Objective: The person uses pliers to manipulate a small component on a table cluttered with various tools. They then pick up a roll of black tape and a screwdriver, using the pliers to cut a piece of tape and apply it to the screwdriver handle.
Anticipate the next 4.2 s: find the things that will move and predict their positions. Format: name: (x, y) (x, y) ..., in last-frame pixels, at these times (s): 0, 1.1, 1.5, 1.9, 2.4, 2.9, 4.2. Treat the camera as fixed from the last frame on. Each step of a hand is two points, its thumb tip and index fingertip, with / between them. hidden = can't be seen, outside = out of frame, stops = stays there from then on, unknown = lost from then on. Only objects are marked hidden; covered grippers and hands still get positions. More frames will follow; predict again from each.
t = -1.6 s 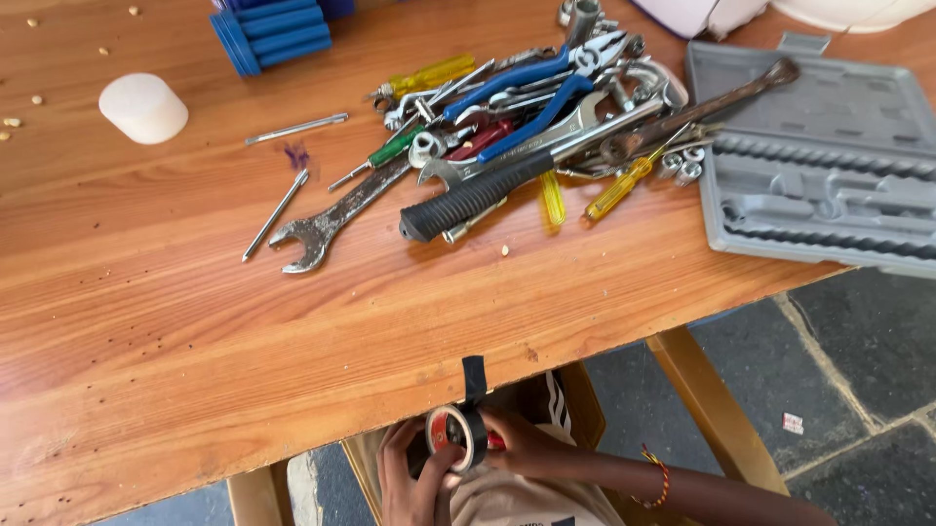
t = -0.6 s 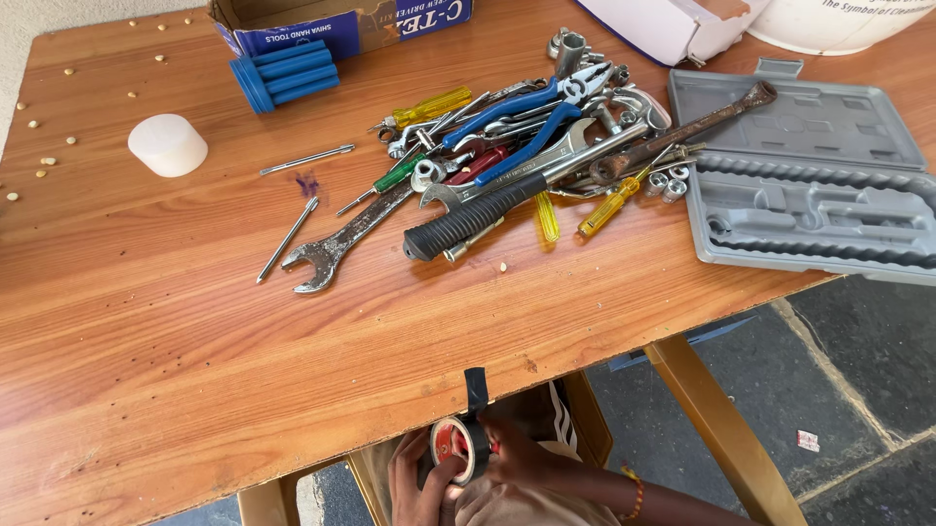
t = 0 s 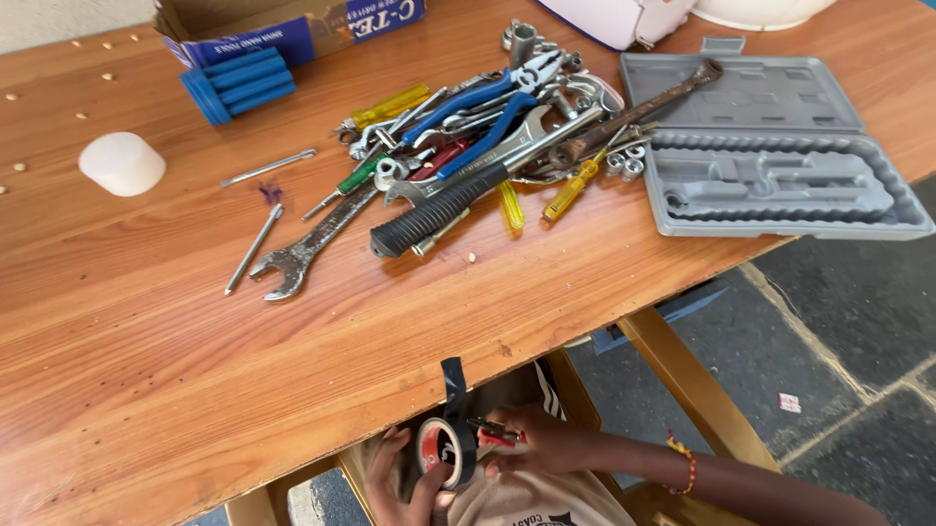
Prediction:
small red-handled cutting pliers: (496, 432) (520, 424) (507, 431) (515, 427) (518, 417) stops
left hand: (451, 477)/(444, 464) (461, 480)/(452, 464) (444, 490)/(451, 468) (449, 492)/(454, 470) (448, 491)/(458, 474) (449, 487)/(460, 470) (455, 490)/(465, 470)
right hand: (490, 472)/(488, 436) (508, 483)/(519, 437) (502, 509)/(505, 428) (516, 513)/(511, 422) (522, 506)/(512, 406) (522, 502)/(515, 400) (518, 512)/(513, 399)

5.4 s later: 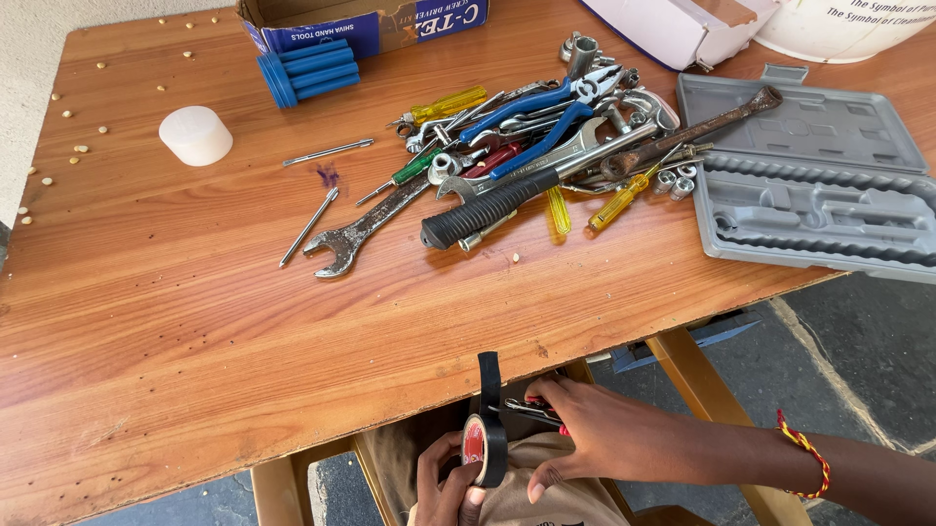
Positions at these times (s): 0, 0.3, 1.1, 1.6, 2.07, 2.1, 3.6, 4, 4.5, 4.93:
right hand: (535, 492)/(539, 398) (534, 490)/(541, 399) (530, 485)/(547, 413) (528, 478)/(530, 394) (534, 483)/(531, 397) (535, 483)/(532, 397) (540, 488)/(533, 399) (537, 482)/(535, 400) (523, 470)/(534, 411) (526, 469)/(512, 391)

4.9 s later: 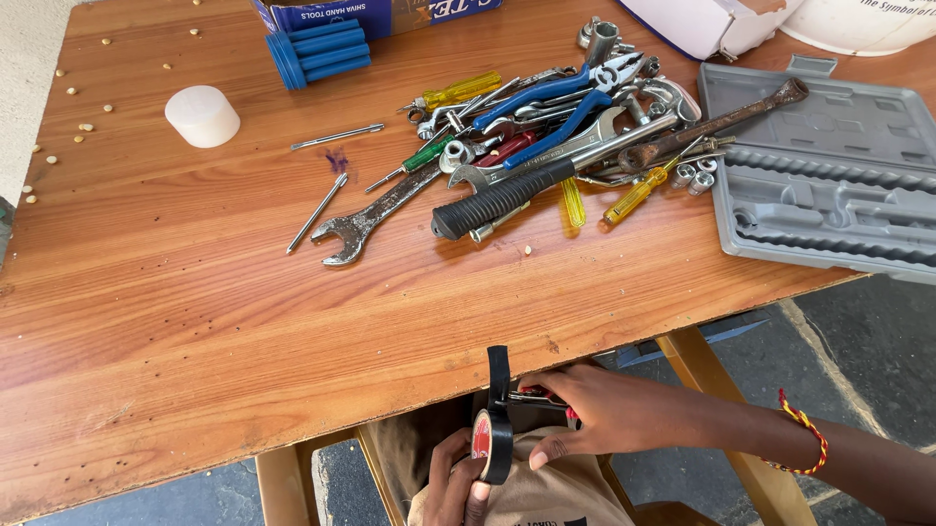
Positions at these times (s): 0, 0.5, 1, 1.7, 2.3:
right hand: (536, 467)/(521, 388) (526, 462)/(552, 418) (542, 446)/(517, 399) (534, 447)/(514, 398) (522, 448)/(528, 412)

